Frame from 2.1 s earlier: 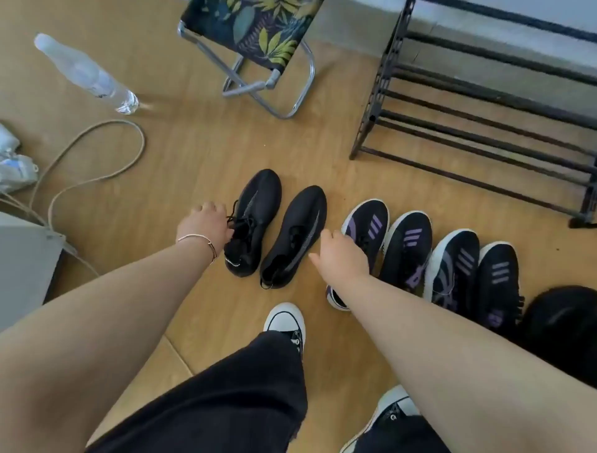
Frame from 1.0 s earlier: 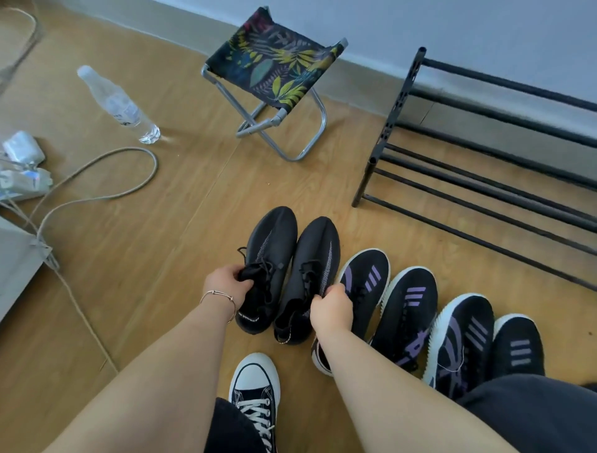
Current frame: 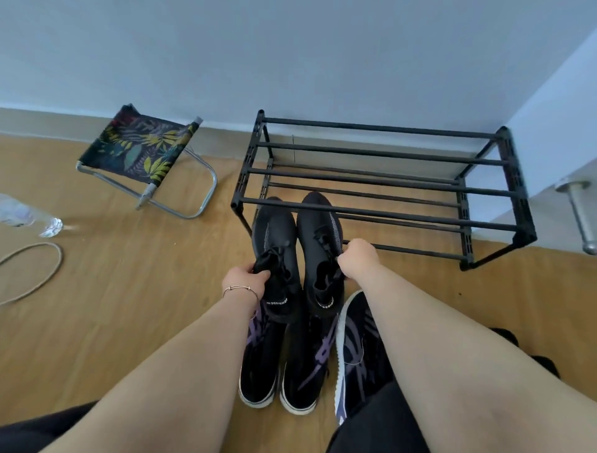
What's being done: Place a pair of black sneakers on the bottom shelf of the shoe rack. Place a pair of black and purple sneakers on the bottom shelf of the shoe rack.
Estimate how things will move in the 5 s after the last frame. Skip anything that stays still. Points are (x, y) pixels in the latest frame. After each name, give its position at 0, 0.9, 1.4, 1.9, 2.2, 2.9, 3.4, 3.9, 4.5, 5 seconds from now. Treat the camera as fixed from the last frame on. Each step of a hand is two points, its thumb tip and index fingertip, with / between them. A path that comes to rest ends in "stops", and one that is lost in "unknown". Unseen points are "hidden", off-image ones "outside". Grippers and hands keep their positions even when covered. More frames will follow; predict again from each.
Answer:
black knit sneaker, left shoe: (276, 259) (294, 201) stops
black knit sneaker, right shoe: (321, 252) (329, 205) (328, 204) (330, 198) stops
black sneaker with bright purple stripes, left shoe: (262, 355) (262, 355) (262, 355) (262, 355) (262, 355) (262, 355) (266, 329) (274, 310) (317, 306) (360, 285)
black sneaker with bright purple stripes, right shoe: (306, 362) (306, 362) (306, 362) (306, 362) (306, 362) (306, 362) (309, 332) (318, 310) (364, 307) (409, 285)
left hand: (267, 270)/(262, 264) (283, 204)/(283, 203) (281, 209)/(279, 199) (292, 236)/(284, 209) (290, 268)/(285, 236) (251, 346)/(246, 319) (247, 349)/(244, 332) (254, 332)/(252, 310) (299, 329)/(296, 306) (346, 310)/(337, 287)
right hand: (345, 260)/(345, 259) (340, 217)/(334, 217) (342, 213)/(341, 204) (329, 233)/(339, 218) (328, 271)/(338, 248) (325, 350)/(333, 345) (316, 358)/(324, 353) (329, 333)/(333, 334) (379, 335)/(382, 328) (430, 311)/(431, 306)

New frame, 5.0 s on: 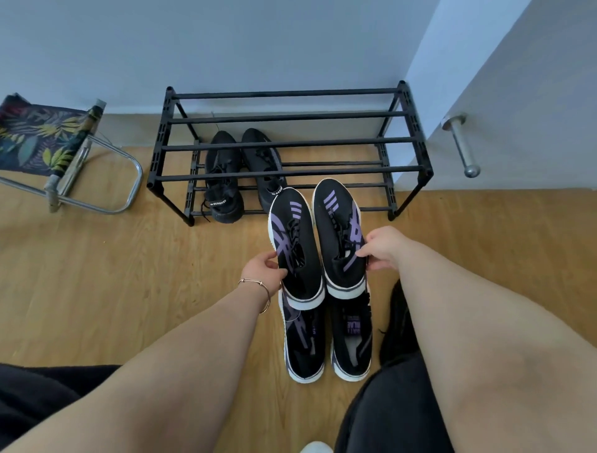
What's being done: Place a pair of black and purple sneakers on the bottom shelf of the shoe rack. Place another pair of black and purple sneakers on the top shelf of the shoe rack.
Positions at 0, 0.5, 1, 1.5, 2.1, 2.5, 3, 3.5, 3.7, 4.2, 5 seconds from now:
black sneaker with bright purple stripes, left shoe: (296, 248) (314, 227) (323, 185) (318, 172) (316, 171) (316, 170) (316, 175) stops
black sneaker with bright purple stripes, right shoe: (340, 238) (355, 221) (360, 187) (351, 178) (351, 177) (350, 175) (351, 164) stops
black sneaker with grey-purple stripes, left shoe: (303, 336) (303, 336) (303, 336) (303, 336) (303, 336) (303, 336) (303, 336) (303, 336) (303, 336) (303, 336) (295, 308)
black sneaker with grey-purple stripes, right shoe: (352, 332) (352, 332) (352, 332) (352, 332) (352, 332) (352, 332) (352, 332) (352, 332) (352, 332) (352, 332) (345, 308)
left hand: (283, 272)/(275, 253) (300, 251)/(292, 232) (310, 204)/(305, 190) (308, 188)/(304, 178) (306, 197)/(300, 178) (309, 201)/(297, 189) (312, 211)/(302, 185) (308, 247)/(294, 217) (296, 274)/(279, 249) (291, 322)/(274, 321) (289, 331)/(281, 318)
right hand: (358, 256)/(359, 253) (378, 242)/(376, 237) (381, 202)/(373, 198) (370, 185)/(368, 186) (367, 183)/(363, 184) (359, 193)/(368, 185) (358, 211)/(371, 189) (357, 255)/(365, 228) (361, 286)/(362, 258) (364, 317)/(369, 305) (358, 326)/(362, 329)

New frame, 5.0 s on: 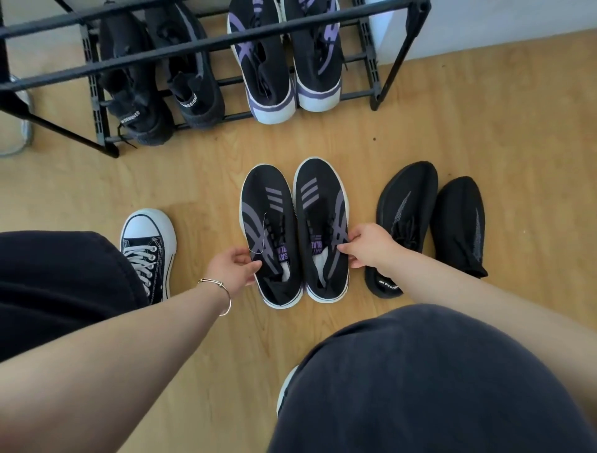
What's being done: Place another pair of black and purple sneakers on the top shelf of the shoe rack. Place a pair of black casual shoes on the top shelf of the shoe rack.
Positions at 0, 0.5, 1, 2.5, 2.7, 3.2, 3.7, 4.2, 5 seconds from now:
black sneaker with grey-purple stripes, left shoe: (271, 235) (268, 199) (251, 152) outside outside outside outside stops
black sneaker with grey-purple stripes, right shoe: (322, 230) (331, 193) (325, 136) outside outside outside stops
left hand: (259, 264)/(250, 251) (253, 234)/(243, 216) (229, 196)/(219, 177) outside outside outside outside outside (361, 66)/(363, 3)
right hand: (338, 248)/(343, 250) (349, 220)/(355, 212) (353, 172)/(359, 157) outside outside outside outside outside (433, 105)/(460, 50)

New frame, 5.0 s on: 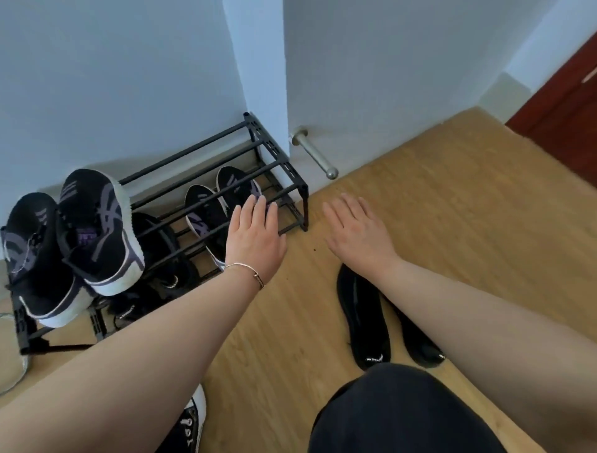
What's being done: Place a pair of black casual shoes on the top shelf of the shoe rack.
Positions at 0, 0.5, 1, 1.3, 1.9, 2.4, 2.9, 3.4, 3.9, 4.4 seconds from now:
black casual shoe, left shoe: (364, 316) (364, 316) (366, 311) (366, 310) (382, 282) (381, 251) (356, 247) (335, 234) (232, 219) (181, 200)
black casual shoe, right shoe: (420, 338) (420, 338) (422, 309) (416, 312) (435, 292) (466, 262) (440, 261) (429, 237) (288, 200) (212, 167)
left hand: (282, 231)/(270, 202) (348, 293)/(336, 269) (355, 317)/(343, 303) (357, 325)/(344, 310) (366, 294)/(376, 279) (363, 265)/(362, 243) (335, 255)/(330, 231) (314, 247)/(305, 222) (220, 238)/(218, 214) (177, 222)/(175, 200)
right hand: (333, 235)/(333, 204) (431, 295)/(446, 275) (430, 322)/(429, 328) (422, 329)/(422, 334) (432, 307)/(434, 311) (448, 277)/(451, 284) (431, 279)/(432, 285) (419, 252)/(422, 258) (318, 217)/(329, 218) (261, 184)/(267, 182)

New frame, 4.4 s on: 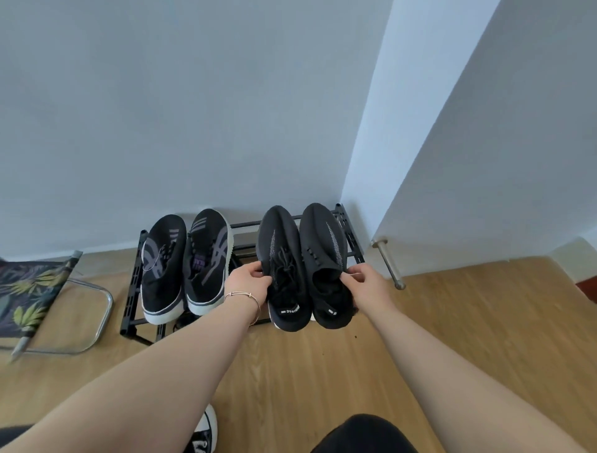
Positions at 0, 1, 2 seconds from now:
black casual shoe, left shoe: (284, 268) (274, 260) (273, 251)
black casual shoe, right shoe: (326, 265) (312, 257) (310, 247)
left hand: (269, 280)/(275, 263) (263, 261)/(255, 256) (264, 253)/(257, 248)
right hand: (342, 274)/(346, 273) (336, 248)/(341, 270) (323, 240)/(333, 257)

